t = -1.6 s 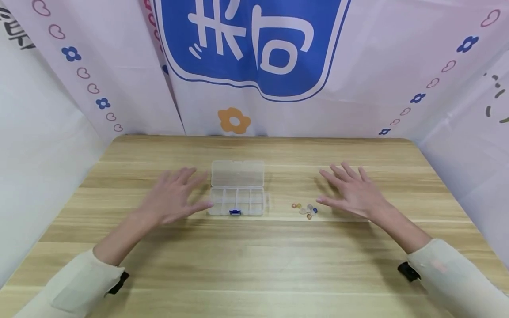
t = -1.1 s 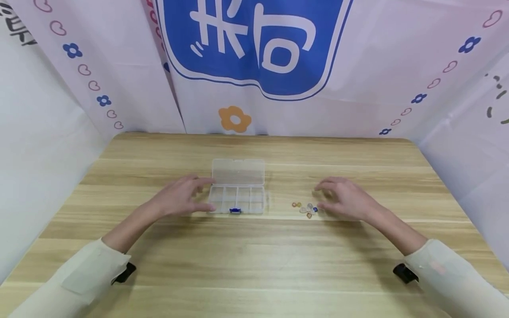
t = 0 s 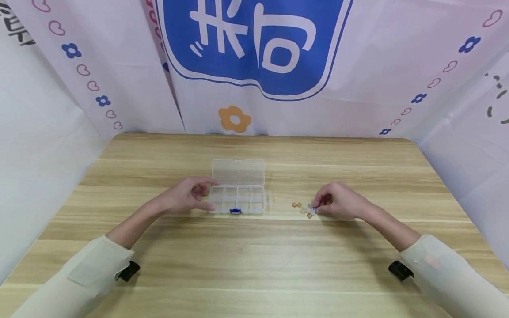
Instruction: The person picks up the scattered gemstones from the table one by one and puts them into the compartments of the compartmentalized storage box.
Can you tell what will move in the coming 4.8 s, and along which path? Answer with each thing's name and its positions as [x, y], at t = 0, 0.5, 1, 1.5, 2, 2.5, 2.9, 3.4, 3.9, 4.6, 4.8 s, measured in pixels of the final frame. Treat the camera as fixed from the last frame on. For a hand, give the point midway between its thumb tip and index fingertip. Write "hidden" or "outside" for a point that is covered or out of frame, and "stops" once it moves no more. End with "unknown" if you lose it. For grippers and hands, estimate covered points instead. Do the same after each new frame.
blue gemstone: [315, 208] [316, 203] [308, 199] [303, 194] [296, 193] [289, 193] [284, 192] [277, 190] [267, 188] [257, 189] [253, 189]
right hand: [308, 210] [310, 206] [303, 202] [298, 196] [291, 195] [283, 194] [279, 193] [272, 192] [262, 190] [251, 190] [247, 190]

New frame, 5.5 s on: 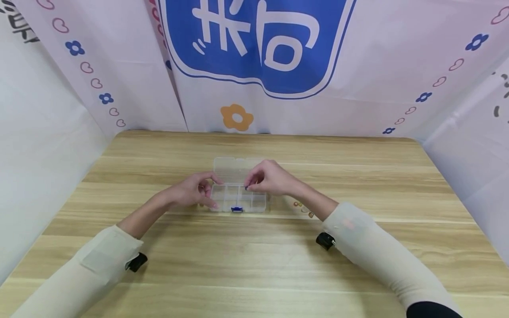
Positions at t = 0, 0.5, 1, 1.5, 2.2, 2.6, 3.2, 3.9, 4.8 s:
blue gemstone: [246, 188] [240, 186] [233, 188] [226, 189] [221, 191] [216, 192] stops
right hand: [241, 189] [235, 187] [228, 188] [221, 189] [215, 188] [222, 186] [240, 187] [263, 187] [286, 196]

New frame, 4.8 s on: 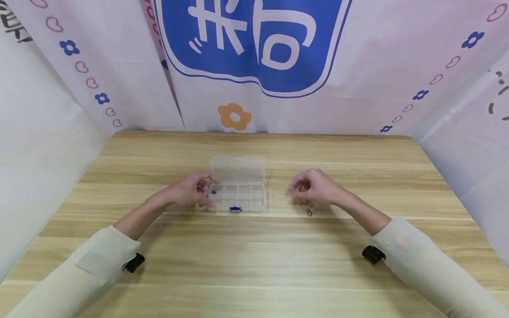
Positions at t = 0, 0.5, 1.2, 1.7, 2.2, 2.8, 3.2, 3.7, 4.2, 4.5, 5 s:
yellow gemstone: [299, 202] [299, 202] [299, 202] [299, 202] [295, 197] [294, 193] [289, 191] [285, 190] [280, 185] [275, 181] [264, 181]
right hand: [285, 195] [291, 199] [291, 201] [292, 200] [290, 197] [288, 193] [283, 191] [279, 189] [274, 185] [269, 182] [258, 181]

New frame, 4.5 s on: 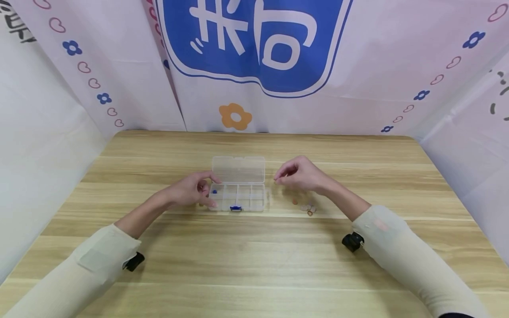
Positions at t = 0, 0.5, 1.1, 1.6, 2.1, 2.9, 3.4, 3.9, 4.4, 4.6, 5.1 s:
yellow gemstone: [275, 181] [265, 181] [248, 184] [235, 189] [224, 192] [219, 194] [220, 206] stops
right hand: [269, 182] [258, 181] [243, 184] [229, 188] [219, 192] [213, 193] [223, 185] [238, 184] [253, 182] [261, 181] [278, 187]

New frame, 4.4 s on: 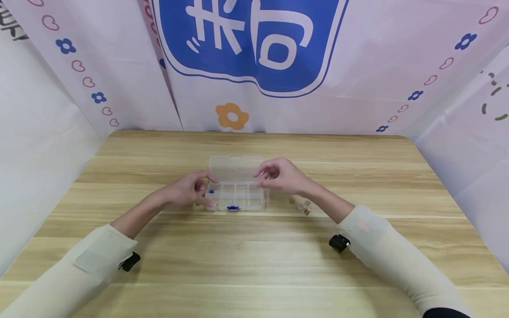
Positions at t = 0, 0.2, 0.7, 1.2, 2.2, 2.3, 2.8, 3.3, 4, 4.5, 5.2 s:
orange gemstone: [292, 201] [292, 201] [292, 201] [292, 201] [292, 201] [291, 201] [291, 201] [290, 197] [287, 196] [284, 194] [276, 190]
right hand: [250, 182] [258, 181] [275, 186] [282, 194] [286, 202] [285, 202] [285, 201] [286, 198] [281, 197] [279, 194] [270, 191]

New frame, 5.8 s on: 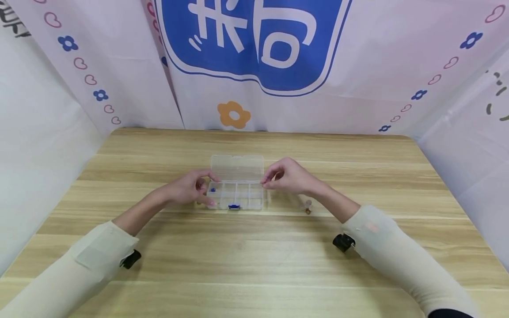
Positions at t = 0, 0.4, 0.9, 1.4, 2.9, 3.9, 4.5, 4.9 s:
orange gemstone: [262, 185] [254, 184] [246, 184] [239, 185] [226, 190] stops
right hand: [257, 187] [249, 185] [240, 185] [234, 183] [227, 182] [262, 185] [285, 194] [295, 196]

